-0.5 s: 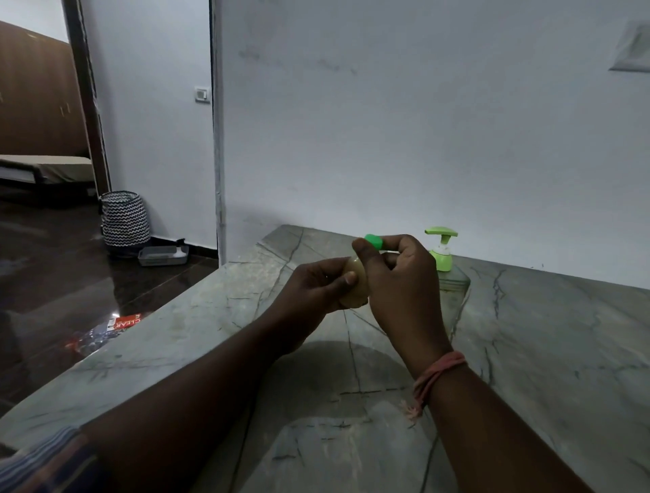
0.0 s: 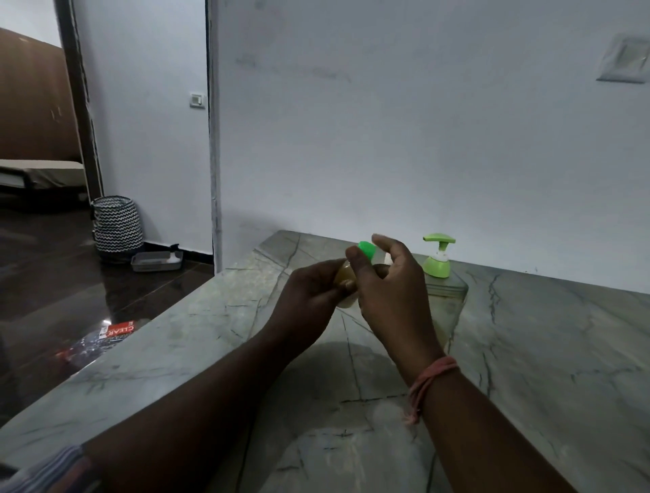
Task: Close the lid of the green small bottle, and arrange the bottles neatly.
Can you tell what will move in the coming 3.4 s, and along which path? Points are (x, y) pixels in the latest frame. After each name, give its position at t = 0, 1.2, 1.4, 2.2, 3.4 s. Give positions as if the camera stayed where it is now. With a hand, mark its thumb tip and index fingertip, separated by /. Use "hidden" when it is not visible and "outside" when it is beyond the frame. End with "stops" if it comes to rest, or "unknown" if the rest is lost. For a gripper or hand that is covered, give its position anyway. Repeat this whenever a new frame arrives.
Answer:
clear soap dispenser with green pump: (443, 300) (443, 300) (443, 300) (443, 300) (450, 274)
left hand: (354, 279)/(366, 267) (311, 271)/(318, 253) (313, 273)/(326, 257) (325, 286)/(339, 276) (431, 276)/(429, 248)
right hand: (353, 243)/(368, 235) (348, 276)/(352, 264) (354, 274)/(362, 266) (358, 294)/(365, 282) (478, 279)/(477, 257)

